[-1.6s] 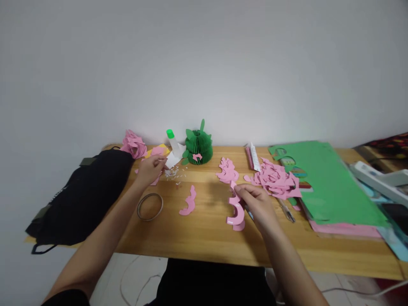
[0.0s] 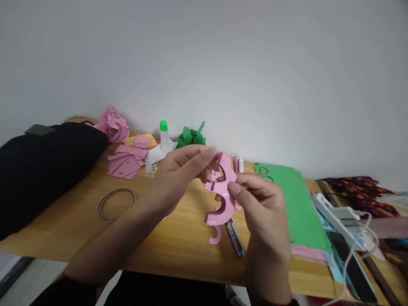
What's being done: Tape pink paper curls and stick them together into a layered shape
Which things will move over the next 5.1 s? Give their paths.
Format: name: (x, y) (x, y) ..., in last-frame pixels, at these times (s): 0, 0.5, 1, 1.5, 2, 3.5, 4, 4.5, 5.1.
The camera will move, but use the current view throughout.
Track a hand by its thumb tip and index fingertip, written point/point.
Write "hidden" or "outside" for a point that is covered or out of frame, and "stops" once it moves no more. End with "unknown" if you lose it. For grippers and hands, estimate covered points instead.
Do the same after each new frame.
layered stack of pink paper curls: (224, 190) (232, 173) (236, 168) (238, 171) (240, 172) (243, 173) (240, 172) (235, 169) (235, 172)
left hand: (221, 156)/(221, 170) (224, 170)/(219, 169) (226, 175)/(236, 178) (227, 179)/(240, 181) (227, 183)/(241, 182) (224, 183)/(237, 181) (193, 154)/(195, 157) (156, 161)/(151, 167) (225, 165)/(223, 176)
right hand: (227, 185)/(224, 185) (229, 186)/(231, 181) (232, 191)/(229, 185) (234, 194)/(232, 187) (236, 196)/(233, 187) (237, 198)/(234, 188) (241, 189)/(240, 183) (235, 180)/(234, 178) (236, 183)/(235, 183)

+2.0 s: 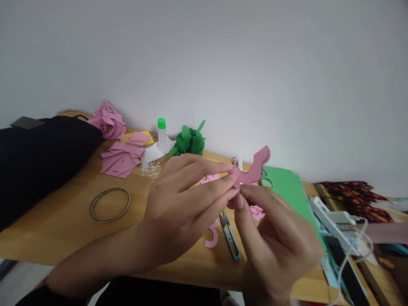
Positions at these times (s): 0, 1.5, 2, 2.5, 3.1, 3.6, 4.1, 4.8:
layered stack of pink paper curls: (242, 177) (245, 178) (241, 176) (235, 173) (236, 177) (233, 178) (229, 167) (257, 168)
left hand: (228, 189)/(244, 189) (225, 188)/(239, 187) (191, 155)/(194, 159) (152, 160)/(147, 166) (226, 169)/(224, 180) (220, 170)/(220, 184) (218, 159)/(219, 169) (223, 168)/(219, 180)
right hand: (236, 202)/(235, 194) (238, 204)/(235, 195) (242, 194)/(241, 188) (236, 185)/(234, 182) (236, 188)/(236, 188) (234, 189)/(230, 190) (212, 193)/(212, 200) (230, 185)/(226, 195)

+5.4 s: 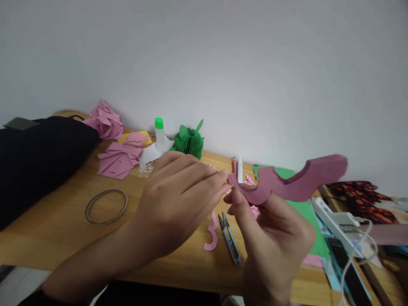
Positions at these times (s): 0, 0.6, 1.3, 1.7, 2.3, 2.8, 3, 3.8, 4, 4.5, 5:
layered stack of pink paper curls: (271, 183) (273, 184) (276, 185) (277, 184) (265, 175) (233, 175) (202, 215) (184, 235) (185, 235) (194, 240) (205, 160)
single pink paper curl: (212, 231) (212, 231) (212, 231) (212, 231) (212, 231) (212, 231) (212, 231) (212, 231) (212, 242) (210, 264) (209, 229)
left hand: (226, 183)/(226, 183) (227, 186)/(226, 187) (225, 187)/(225, 186) (222, 186)/(226, 185) (214, 173)/(212, 184) (141, 171)/(143, 173) (142, 171)/(140, 176) (174, 266)/(172, 254) (172, 269)/(172, 253) (183, 278)/(181, 263) (197, 186)/(198, 185)
right hand: (232, 196)/(233, 203) (233, 198)/(233, 203) (234, 200)/(234, 199) (236, 200)/(234, 200) (232, 194)/(231, 201) (213, 197)/(218, 210) (191, 230)/(198, 243) (203, 253)/(203, 241) (201, 278)/(208, 252) (220, 287)/(212, 274) (222, 230)/(215, 228)

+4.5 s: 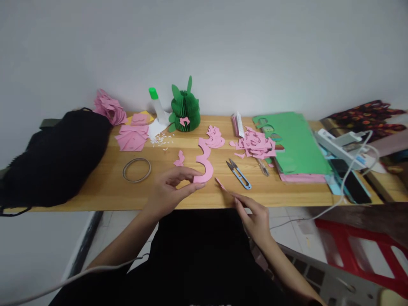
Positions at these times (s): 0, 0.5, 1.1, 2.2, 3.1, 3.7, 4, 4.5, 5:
layered stack of pink paper curls: (205, 162) (196, 93) (197, 58) (205, 68) stops
single pink paper curl: (224, 188) (219, 167) (266, 66) (222, 50) (218, 58) stops
left hand: (202, 184)/(199, 177) (194, 116)/(195, 115) (199, 82)/(199, 78) (208, 92)/(211, 79) (208, 91)/(209, 84) (209, 89)/(208, 89) stops
right hand: (235, 200)/(228, 196) (230, 167)/(225, 168) (262, 74)/(260, 87) (219, 80)/(221, 75) (217, 87)/(220, 79) (210, 92)/(218, 84) stops

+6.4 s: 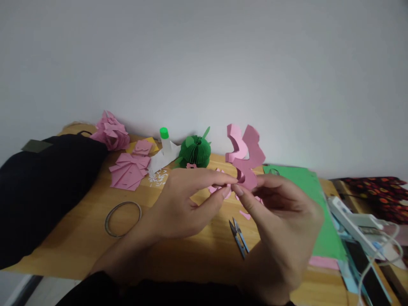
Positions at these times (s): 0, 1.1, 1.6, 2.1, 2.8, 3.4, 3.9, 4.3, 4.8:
layered stack of pink paper curls: (236, 159) (240, 162) (242, 163) (235, 175) (242, 189) (244, 193) stops
single pink paper curl: (251, 159) (249, 163) (248, 162) (241, 174) (248, 188) stops
left hand: (226, 186)/(242, 188) (236, 189)/(239, 184) (236, 188)/(238, 180) (233, 186)/(236, 171) (238, 191)/(242, 184) (241, 194)/(246, 190) (243, 194)/(246, 190) (239, 193)/(246, 194) (241, 194)/(248, 194)
right hand: (235, 188)/(245, 188) (244, 183)/(249, 182) (250, 179)/(253, 182) (244, 186)/(249, 190) (254, 188)/(255, 185) (250, 184)/(256, 185) (249, 184)/(255, 184) (247, 185)/(254, 184) (246, 186)/(253, 184)

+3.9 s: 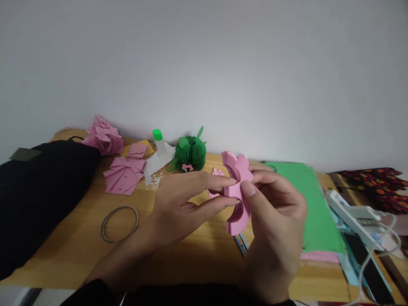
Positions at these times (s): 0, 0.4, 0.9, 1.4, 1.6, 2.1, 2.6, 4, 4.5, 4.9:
layered stack of pink paper curls: (237, 192) (236, 192) (236, 192) (232, 188) (233, 187) (232, 205) (228, 215) (222, 199) (225, 196) (224, 190)
single pink paper curl: (243, 189) (242, 188) (242, 189) (236, 187) (237, 187) (237, 204) (233, 214) hidden hidden hidden
left hand: (236, 193)/(239, 189) (232, 192)/(239, 193) (233, 193)/(240, 193) (224, 184)/(234, 187) (222, 185)/(233, 190) (227, 192)/(229, 172) (230, 196)/(237, 183) (213, 181)/(221, 180) (215, 177)/(222, 177) (215, 179)/(218, 171)
right hand: (242, 183)/(247, 183) (240, 184)/(246, 183) (239, 184)/(246, 182) (235, 183)/(240, 182) (238, 181)/(239, 181) (237, 187)/(242, 190) (229, 192)/(234, 198) (222, 191)/(227, 186) (223, 186)/(222, 185) (215, 196)/(216, 193)

